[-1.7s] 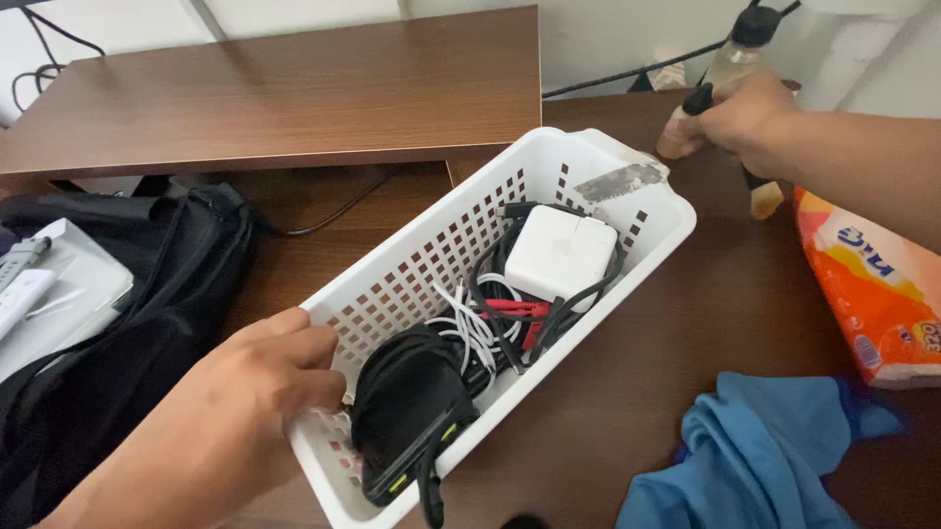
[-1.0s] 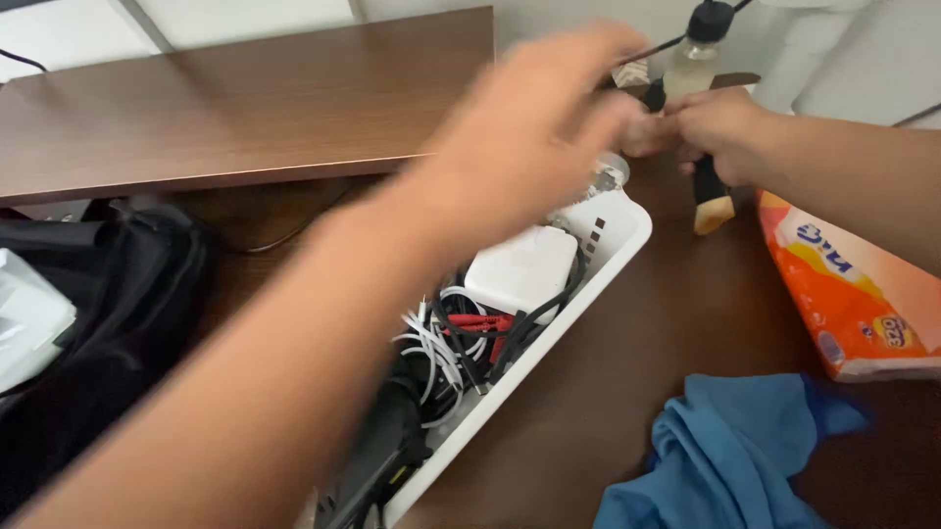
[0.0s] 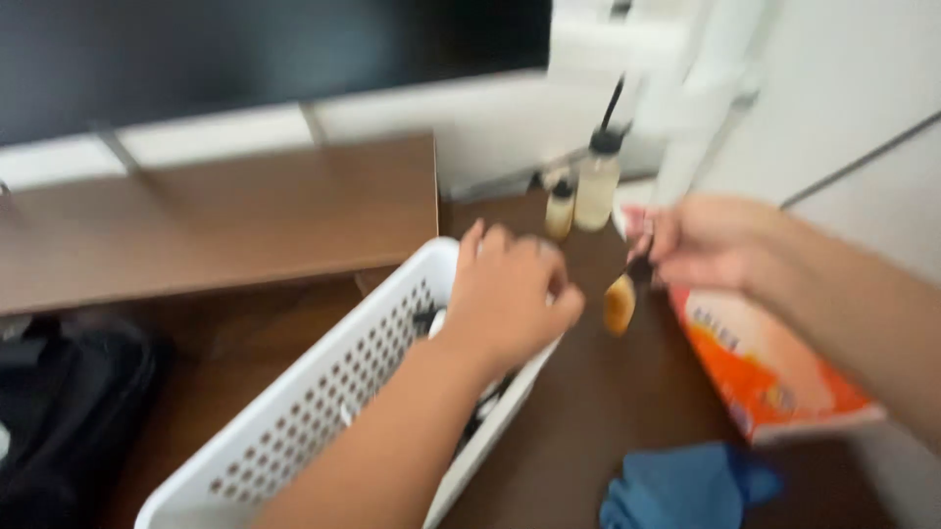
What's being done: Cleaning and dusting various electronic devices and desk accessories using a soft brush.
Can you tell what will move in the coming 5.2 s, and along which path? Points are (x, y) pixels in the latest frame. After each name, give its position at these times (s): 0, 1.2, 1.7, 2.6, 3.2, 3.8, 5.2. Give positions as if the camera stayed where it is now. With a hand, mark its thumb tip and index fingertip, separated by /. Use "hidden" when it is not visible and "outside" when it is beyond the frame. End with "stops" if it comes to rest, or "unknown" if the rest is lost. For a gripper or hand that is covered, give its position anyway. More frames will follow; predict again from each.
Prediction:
white perforated basket with cables and charger: (353, 397) (368, 321) stops
black-handled soft brush: (634, 276) (741, 120) (698, 42) (569, 2) (686, 37) (705, 88) (692, 36)
left hand: (578, 300)/(554, 298) (769, 293)/(722, 295) (646, 197)/(634, 165) (623, 337)/(603, 276) (625, 344)/(607, 281) (622, 344)/(605, 288) (626, 344)/(609, 290)
right hand: (658, 252)/(624, 216) (813, 105)/(794, 118) (761, 22)/(751, 26) outside (727, 26)/(734, 33) (717, 98)/(731, 99) (729, 22)/(747, 29)

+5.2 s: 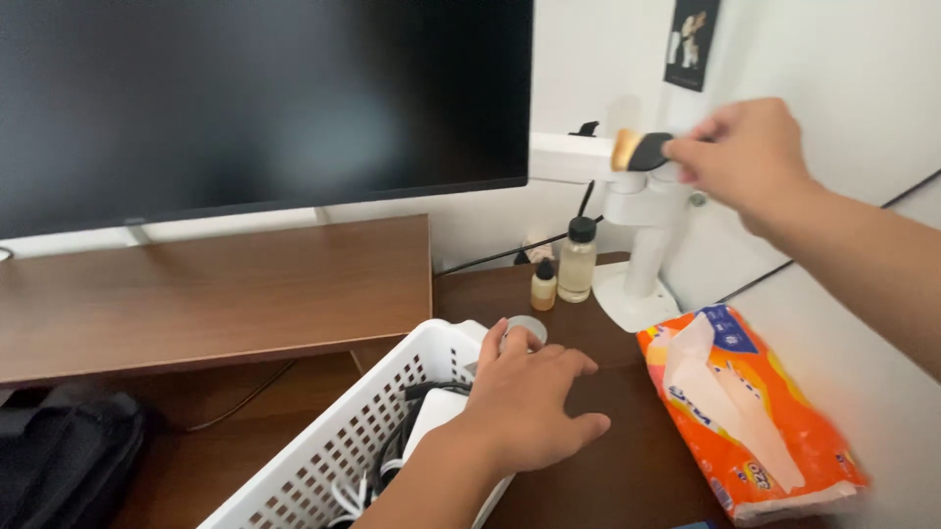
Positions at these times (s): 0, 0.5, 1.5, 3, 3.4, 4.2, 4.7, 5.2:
white perforated basket with cables and charger: (375, 441) (375, 441) (375, 441) (375, 441) (375, 441) (375, 441) (334, 444) (274, 495)
black-handled soft brush: (648, 151) (648, 149) (643, 263) (632, 317) (642, 318) (587, 289) (572, 330) (542, 335)
left hand: (604, 428)/(588, 373) (604, 432)/(590, 379) (603, 427)/(589, 373) (602, 423)/(589, 371) (601, 424)/(587, 375) (593, 423)/(582, 377) (585, 424)/(571, 385) (509, 473)/(498, 449)
right hand: (677, 144)/(692, 149) (665, 125)/(678, 133) (660, 260)/(659, 248) (635, 312)/(649, 315) (645, 311)/(653, 305) (583, 299)/(597, 303) (570, 305)/(592, 316) (533, 322)/(552, 333)

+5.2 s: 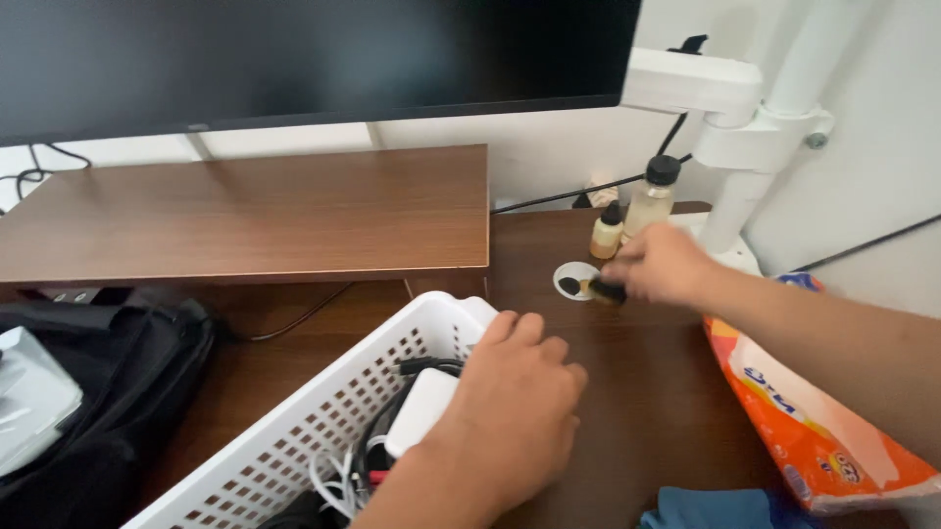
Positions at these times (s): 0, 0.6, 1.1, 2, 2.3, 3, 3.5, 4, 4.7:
white perforated basket with cables and charger: (338, 433) (258, 433) (261, 418) (261, 422) (260, 425) (244, 440) (248, 429) (241, 441) (252, 433)
black-handled soft brush: (606, 289) (569, 256) (538, 220) (512, 300) (515, 322) (528, 263) (512, 360) (538, 261) (524, 213)
left hand: (572, 431)/(560, 405) (453, 362)/(421, 373) (461, 355)/(436, 367) (456, 354)/(440, 359) (449, 360)/(424, 371) (436, 372)/(417, 383) (431, 368)/(418, 372) stops
right hand: (598, 274)/(617, 288) (570, 257)/(573, 256) (538, 223)/(539, 216) (519, 307)/(508, 297) (528, 327)/(513, 319) (538, 256)/(537, 259) (529, 365)/(513, 349) (552, 253)/(548, 260) (527, 217)/(521, 206)

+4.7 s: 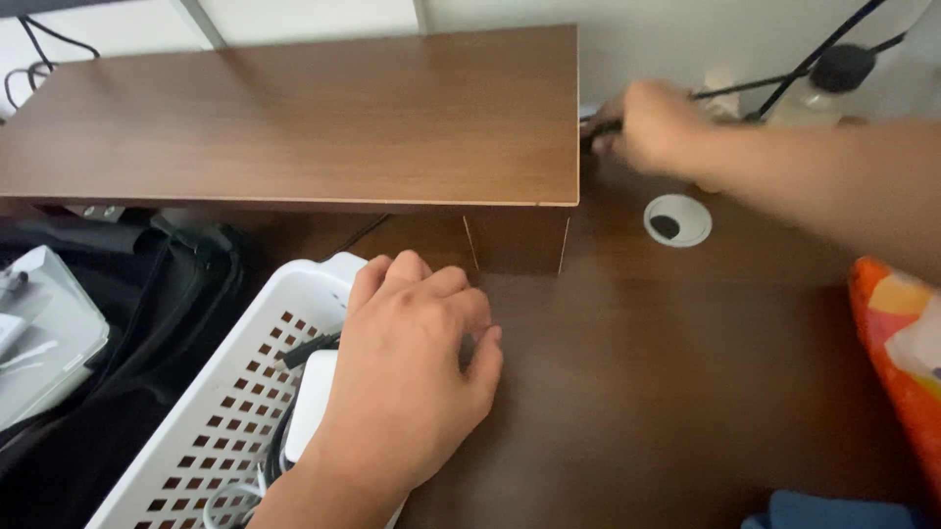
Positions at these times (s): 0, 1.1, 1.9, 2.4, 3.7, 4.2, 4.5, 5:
white perforated basket with cables and charger: (265, 404) (253, 426) (254, 428) (253, 418) (286, 432) stops
black-handled soft brush: (595, 132) (629, 362) (705, 236) (738, 243) (705, 402) (726, 383) (726, 402) (693, 349)
small dropper bottle with amber liquid: (714, 164) (714, 164) (714, 164) (714, 164) (714, 164) (714, 164) (714, 164) (737, 173)
left hand: (488, 336)/(473, 344) (482, 355)/(466, 356) (486, 341)/(468, 348) (481, 345)/(471, 346) (555, 410)/(579, 367) (692, 497)/(719, 407) (743, 453)/(727, 338) (713, 362)/(692, 322)
right hand: (599, 138)/(592, 124) (650, 340)/(637, 344) (728, 216)/(721, 215) (763, 241)/(760, 255) (722, 387)/(716, 387) (745, 379)/(737, 365) (722, 421)/(724, 432) (732, 168)/(743, 119)

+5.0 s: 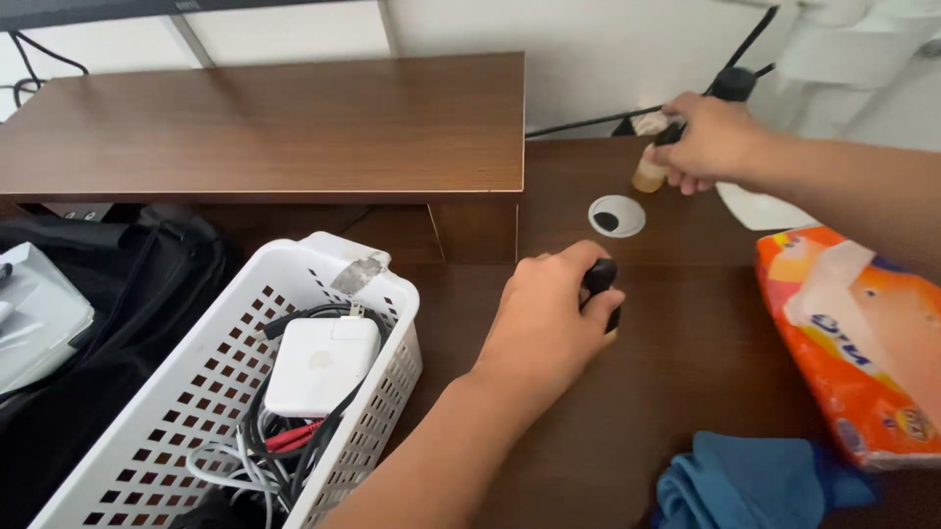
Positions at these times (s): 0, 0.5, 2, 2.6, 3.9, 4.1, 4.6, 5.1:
white perforated basket with cables and charger: (265, 394) (265, 394) (279, 405) (349, 356) (465, 362) (467, 371) (470, 377) (487, 373)
black-handled soft brush: (603, 294) (610, 292) (453, 305) (506, 479) (685, 153) (689, 243) (655, 257) (710, 203)
small dropper bottle with amber liquid: (654, 163) (677, 181) outside stops
left hand: (617, 301)/(603, 272) (623, 296)/(610, 269) (171, 435)/(159, 421) (222, 380)/(244, 399) (327, 427)/(353, 426) (330, 441)/(353, 434) (321, 486)/(341, 459) (352, 449)/(373, 445)
right hand: (649, 159)/(658, 119) (670, 178)/(689, 181) (479, 295)/(480, 286) (596, 408)/(544, 371) (805, 162)/(758, 189) (761, 234)/(732, 247) (817, 220)/(780, 271) (800, 218)/(802, 268)

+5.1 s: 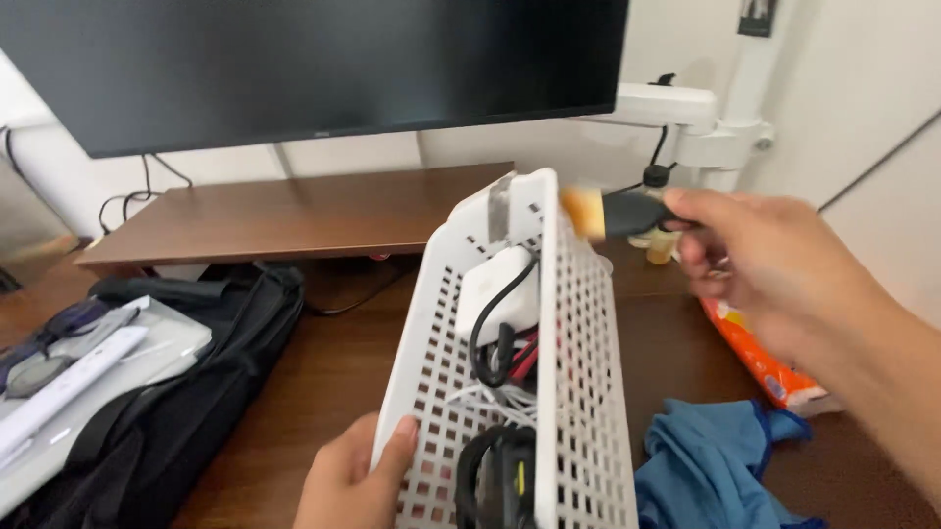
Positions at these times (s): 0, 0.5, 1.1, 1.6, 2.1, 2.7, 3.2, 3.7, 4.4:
white perforated basket with cables and charger: (507, 360) (509, 345) (484, 301) (470, 300) (474, 298) (476, 293) (481, 268) (480, 240) (483, 235)
black-handled soft brush: (620, 213) (626, 270) (563, 240) (606, 210) (592, 256) (598, 278) (592, 274) (574, 261) (635, 323)
left hand: (412, 417)/(423, 427) (410, 392)/(425, 404) (392, 331)/(420, 346) (376, 329)/(400, 341) (378, 336)/(398, 342) (381, 325)/(404, 342) (389, 301)/(416, 321) (388, 274)/(415, 291) (392, 266)/(418, 287)
right hand: (662, 214)/(671, 240) (651, 250)/(661, 282) (629, 206)/(626, 242) (659, 189)/(684, 223) (629, 242)/(654, 288) (645, 266)/(659, 304) (640, 264)/(652, 303) (638, 246)/(635, 290) (680, 319)/(677, 355)

